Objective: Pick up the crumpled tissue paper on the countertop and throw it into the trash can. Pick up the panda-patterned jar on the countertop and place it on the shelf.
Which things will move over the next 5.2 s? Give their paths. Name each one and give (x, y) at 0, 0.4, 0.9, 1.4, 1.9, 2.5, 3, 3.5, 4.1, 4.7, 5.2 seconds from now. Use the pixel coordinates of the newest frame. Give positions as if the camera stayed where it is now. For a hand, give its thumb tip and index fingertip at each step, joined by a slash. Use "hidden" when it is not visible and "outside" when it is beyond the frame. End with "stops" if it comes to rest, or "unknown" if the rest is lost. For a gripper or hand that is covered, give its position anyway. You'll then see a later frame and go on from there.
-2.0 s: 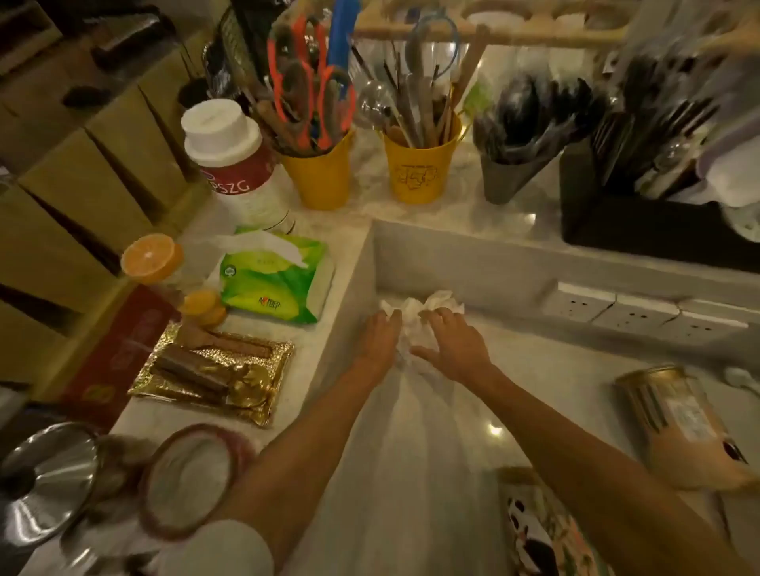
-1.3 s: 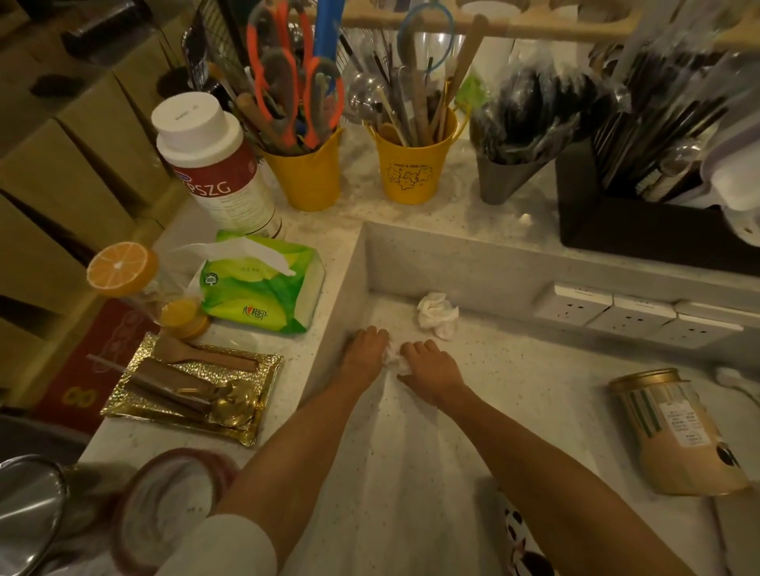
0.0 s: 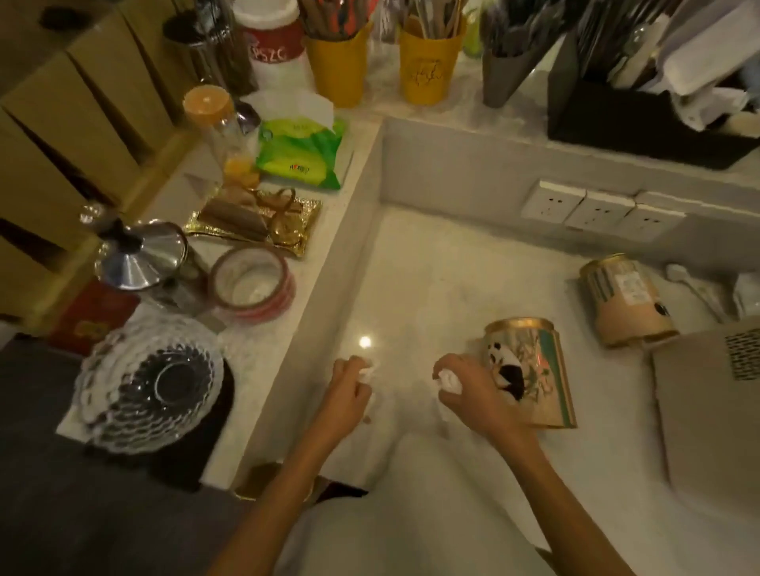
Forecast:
small crumpled white tissue: (365, 375) (331, 535) outside outside (266, 505) (287, 454) stops
crumpled white tissue: (449, 381) (471, 482) (363, 566) outside (273, 491) (301, 460) stops
left hand: (362, 382)/(370, 371) (319, 564)/(329, 548) outside outside (218, 524)/(228, 507) (266, 479)/(269, 470) (161, 561)/(166, 560) outside outside/(436, 569) (497, 397)/(476, 379) (522, 373)/(514, 392)
right hand: (442, 394)/(435, 379) (455, 478)/(451, 470) (342, 559)/(324, 549) outside (257, 502)/(255, 485) (285, 486)/(285, 468) (226, 537)/(234, 531) outside outside (596, 401)/(594, 392) (527, 328)/(534, 316)

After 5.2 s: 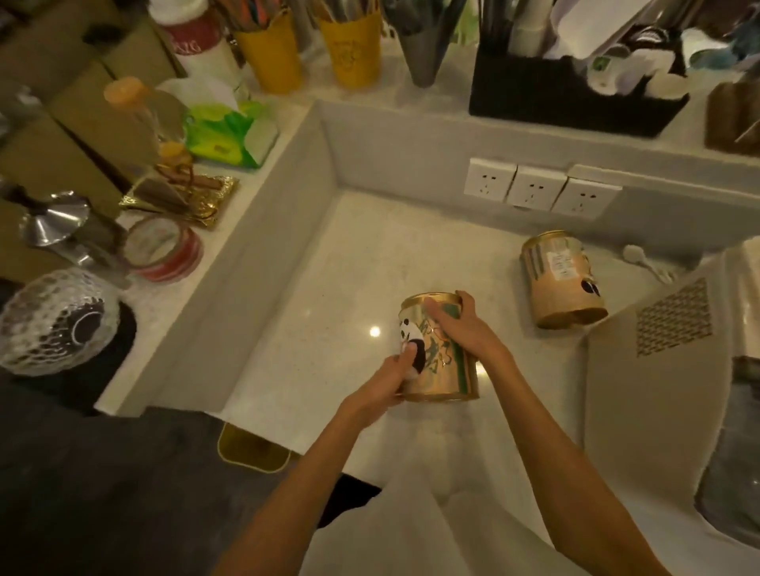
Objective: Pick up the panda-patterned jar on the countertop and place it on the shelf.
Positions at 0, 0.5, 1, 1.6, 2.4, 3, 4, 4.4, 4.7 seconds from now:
gold panda tin with green stripe: (437, 348) (342, 409) outside hidden hidden hidden hidden hidden hidden
left hand: (416, 341)/(423, 362) (322, 430)/(305, 425) outside unknown
right hand: (425, 298)/(455, 292) (317, 362)/(342, 345) outside unknown

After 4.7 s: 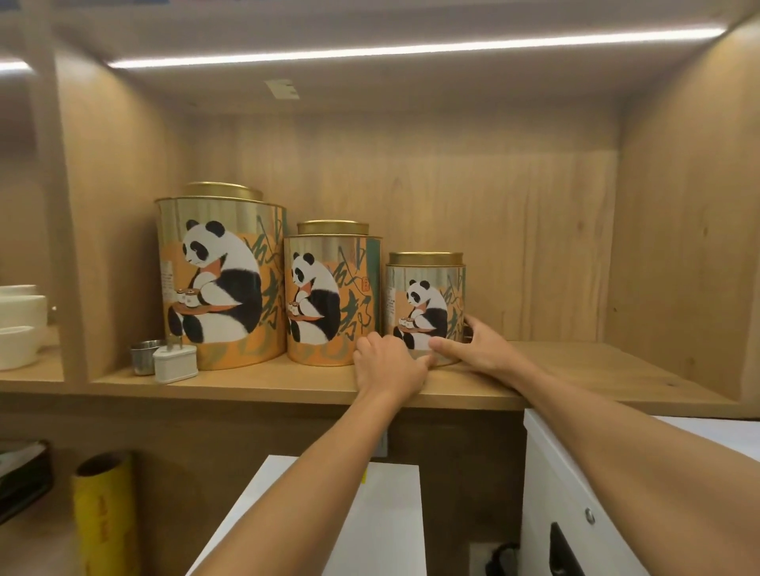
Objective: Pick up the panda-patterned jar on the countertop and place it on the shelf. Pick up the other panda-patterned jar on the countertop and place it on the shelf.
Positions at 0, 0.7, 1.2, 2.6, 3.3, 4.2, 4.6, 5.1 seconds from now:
left hand: (430, 350)/(393, 352) (421, 357)/(395, 357) (499, 428)/(460, 454) unknown
right hand: (427, 340)/(447, 316) (435, 342)/(465, 320) (589, 415)/(619, 453) unknown

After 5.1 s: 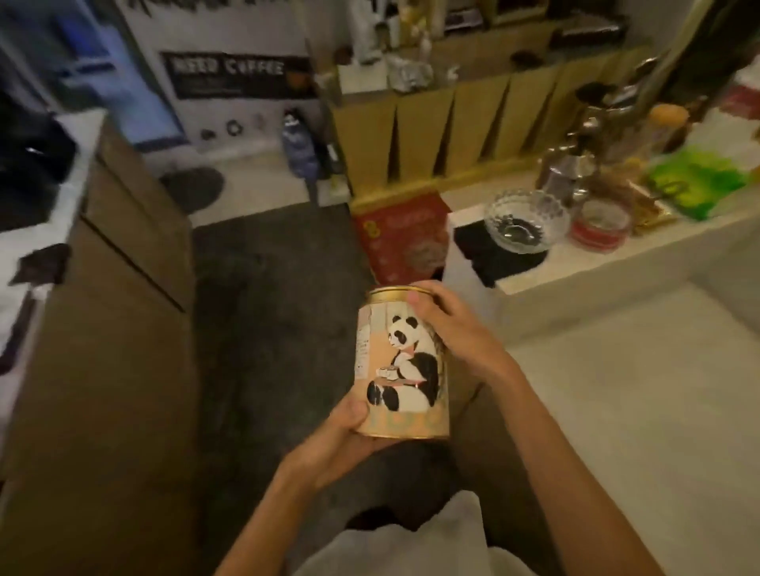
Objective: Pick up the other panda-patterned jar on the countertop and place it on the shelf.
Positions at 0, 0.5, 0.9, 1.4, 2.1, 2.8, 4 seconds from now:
gold panda tin with white label: (401, 363) outside hidden hidden hidden hidden hidden
left hand: (394, 406)/(399, 376) outside unknown
right hand: (407, 292)/(402, 290) outside unknown

